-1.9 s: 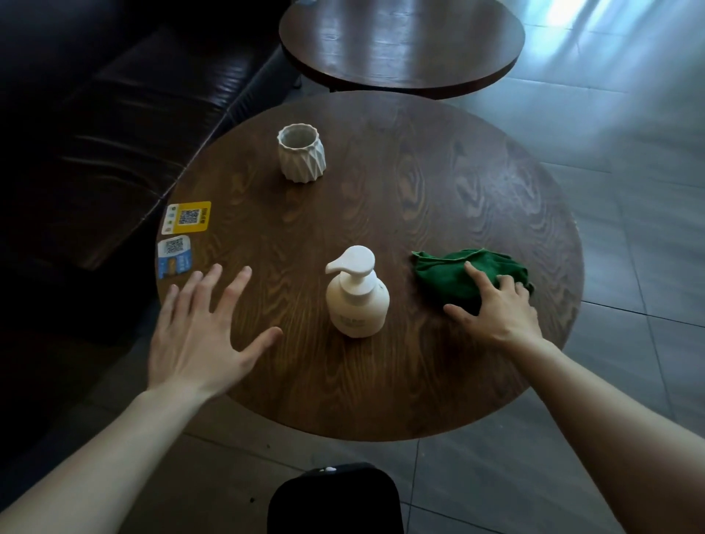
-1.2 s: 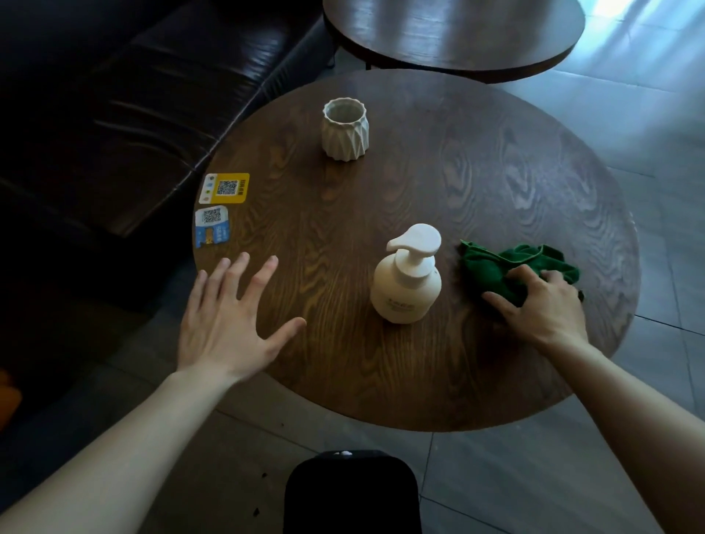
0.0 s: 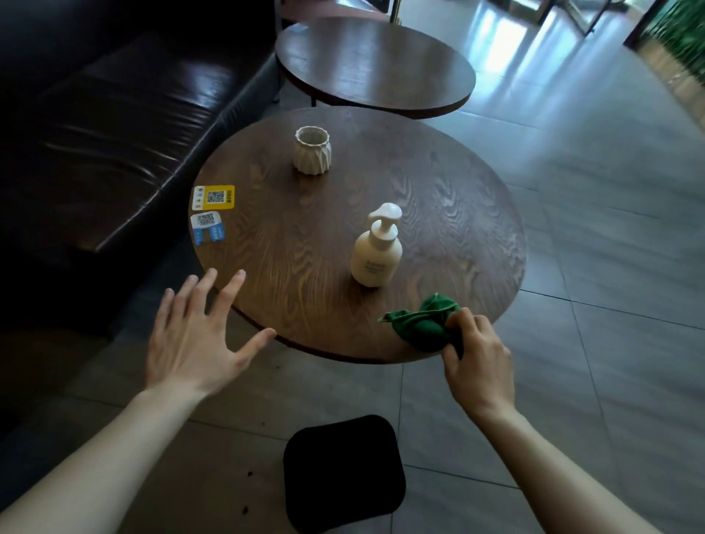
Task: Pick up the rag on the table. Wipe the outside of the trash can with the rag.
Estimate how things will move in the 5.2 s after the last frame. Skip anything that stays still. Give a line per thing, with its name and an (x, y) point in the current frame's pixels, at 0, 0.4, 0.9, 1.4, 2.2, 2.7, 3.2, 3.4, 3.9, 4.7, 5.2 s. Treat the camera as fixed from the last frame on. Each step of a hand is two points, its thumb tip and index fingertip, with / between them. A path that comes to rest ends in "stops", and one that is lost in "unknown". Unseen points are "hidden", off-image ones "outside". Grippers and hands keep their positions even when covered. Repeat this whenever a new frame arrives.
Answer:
green cloth rag: (427, 324) (438, 401) outside (419, 526) (404, 481) (375, 504) (354, 478) (354, 498) (347, 474) (343, 503) outside
black trash can: (344, 473) (344, 473) (344, 473) (344, 473) (344, 473) (344, 473) (341, 455) (341, 455) (339, 462) (327, 523) (319, 524)
left hand: (270, 328)/(237, 269) (255, 413)/(213, 341) outside/(266, 521) outside/(288, 503) (321, 531)/(312, 482) (317, 484)/(289, 430) (315, 476)/(308, 443) (316, 475)/(309, 457) (312, 474)/(296, 465) (305, 480)/(294, 479) (288, 486)/(277, 489)
right hand: (451, 347)/(451, 327) (456, 418)/(464, 361) outside/(498, 514) (433, 532)/(441, 498) (414, 481)/(424, 463) (392, 502)/(396, 489) (352, 499)/(340, 479) (357, 510)/(344, 490) (353, 486)/(345, 472) (348, 511)/(340, 486) outside

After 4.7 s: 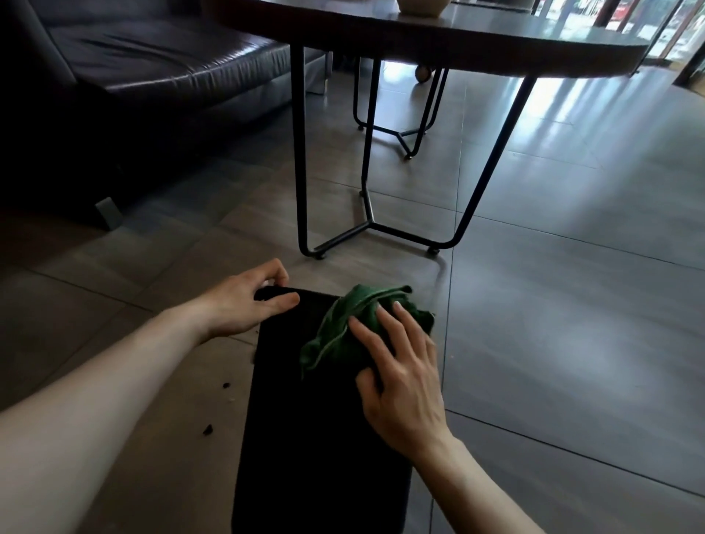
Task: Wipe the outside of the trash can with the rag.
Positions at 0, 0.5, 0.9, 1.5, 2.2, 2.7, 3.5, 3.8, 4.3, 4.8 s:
green cloth rag: (358, 325) (313, 390) (340, 328) (320, 329) (284, 472) (310, 420) (395, 314) (429, 332) (426, 374) (384, 349)
black trash can: (328, 418) (313, 413) (325, 419) (315, 419) (318, 411) (313, 419) (309, 425) (311, 433) (296, 439) (349, 422)
left hand: (298, 297)/(280, 295) (269, 294)/(249, 295) (287, 316)/(268, 302) (276, 354)/(316, 283) (279, 368)/(305, 292) (271, 367)/(299, 296) (274, 373)/(300, 300) (278, 384)/(312, 315) (244, 388)/(283, 324) (323, 364)/(335, 263)
right hand: (366, 364)/(356, 319) (314, 451)/(326, 424) (341, 359)/(353, 302) (327, 380)/(326, 328) (294, 519)/(293, 517) (304, 475)/(282, 459) (427, 343)/(416, 309) (450, 326)/(402, 301) (404, 400)/(390, 373) (356, 350)/(355, 331)

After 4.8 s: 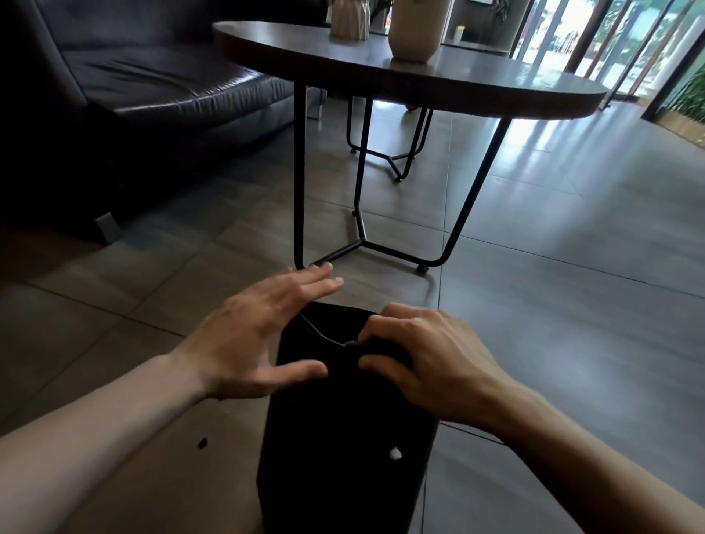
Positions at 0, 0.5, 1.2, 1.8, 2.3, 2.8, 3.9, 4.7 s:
green cloth rag: (380, 352) (385, 283) (336, 369) (335, 341) (338, 454) (397, 310) (411, 393) (355, 347)
black trash can: (347, 424) (334, 423) (322, 426) (319, 425) (315, 419) (307, 423) (355, 425) (334, 414)
left hand: (326, 366)/(337, 276) (339, 367)/(341, 276) (312, 341)/(320, 283) (308, 339)/(314, 284) (298, 344)/(306, 286) (286, 365)/(304, 303) (362, 391)/(373, 293) (312, 361)/(311, 282)
right hand: (356, 353)/(355, 337) (381, 291)/(389, 268) (357, 404)/(335, 382) (352, 378)/(334, 357) (359, 469)/(339, 466) (423, 315)/(388, 289) (366, 335)/(358, 315) (365, 400)/(347, 370)

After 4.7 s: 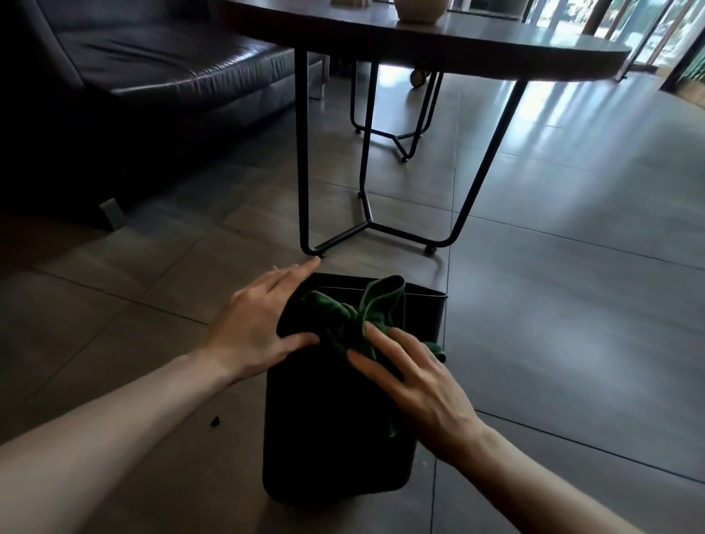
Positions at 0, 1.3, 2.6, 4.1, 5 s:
green cloth rag: (363, 325) (374, 325) (365, 318) (350, 459) (370, 313)
black trash can: (344, 391) (336, 392) (329, 389) stops
left hand: (320, 339)/(317, 258) (300, 343)/(305, 281) (284, 343)/(284, 287) stops
right hand: (374, 378)/(355, 347) (382, 342)/(364, 312) (367, 354)/(353, 321) (352, 487)/(342, 485) (391, 322)/(375, 299)

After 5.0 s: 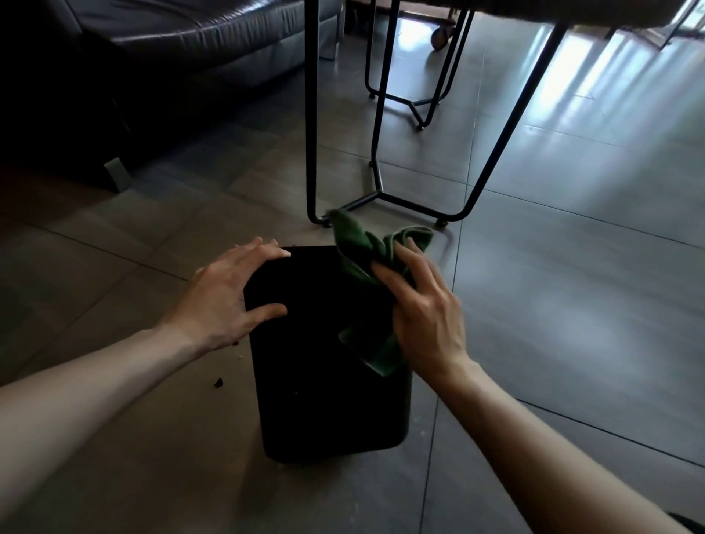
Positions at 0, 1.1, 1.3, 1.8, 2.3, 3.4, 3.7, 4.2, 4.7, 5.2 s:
green cloth rag: (374, 281) (358, 412) (364, 291) (354, 386) (429, 273) (406, 306) (394, 280) (372, 253) (355, 273) (337, 354)
black trash can: (331, 355) (335, 350) (332, 355) (333, 350) (324, 369) (349, 367) (349, 359) (336, 354) (334, 352) (330, 350)
left hand: (288, 310)/(288, 253) (288, 308)/(287, 252) (288, 310)/(288, 253) (287, 311)/(288, 254) (261, 322)/(272, 267) (362, 304)/(368, 225) (361, 301)/(354, 212) (325, 279)/(333, 216) (307, 263)/(322, 220) (294, 261)/(312, 223)
right hand: (396, 291)/(380, 266) (357, 433)/(346, 428) (387, 316)/(372, 294) (399, 389)/(373, 377) (465, 293)/(426, 256) (382, 278)/(368, 256) (399, 250)/(376, 217) (372, 310)/(368, 270) (359, 319)/(355, 293) (347, 380)/(336, 377)

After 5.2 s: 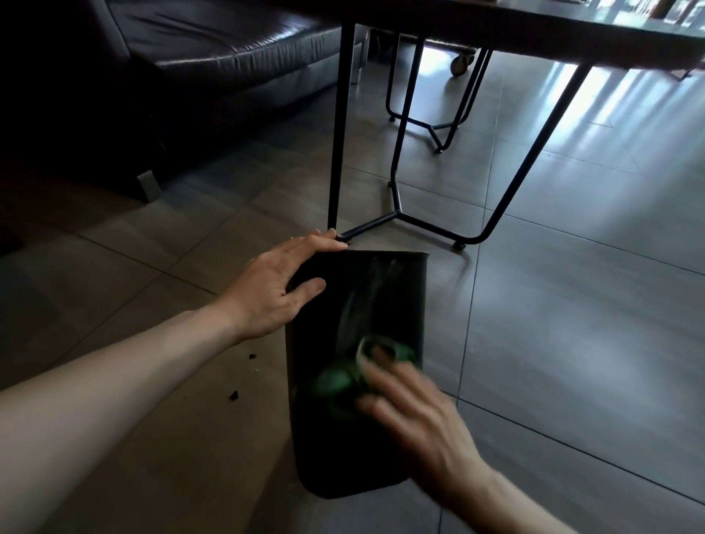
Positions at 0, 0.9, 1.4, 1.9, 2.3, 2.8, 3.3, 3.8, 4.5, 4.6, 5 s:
green cloth rag: (361, 377) (394, 282) (373, 266) (346, 353) (333, 389) (348, 327) (392, 258) (397, 271) (366, 328) (367, 408) (423, 306)
left hand: (324, 281)/(344, 245) (336, 282)/(360, 244) (323, 288)/(351, 250) (312, 281)/(333, 245) (323, 283)/(349, 249) (321, 281)/(351, 245) (318, 282)/(342, 246) (305, 286)/(327, 250) (302, 286)/(323, 262) (297, 287)/(317, 262) (321, 286)/(324, 266)
right hand: (372, 404)/(360, 400) (381, 331)/(370, 305) (374, 299)/(365, 264) (357, 381)/(331, 362) (335, 431)/(301, 410) (349, 367)/(337, 340) (399, 292)/(389, 250) (406, 310)/(395, 263) (377, 366)/(364, 344) (390, 422)/(375, 408) (416, 348)/(415, 296)

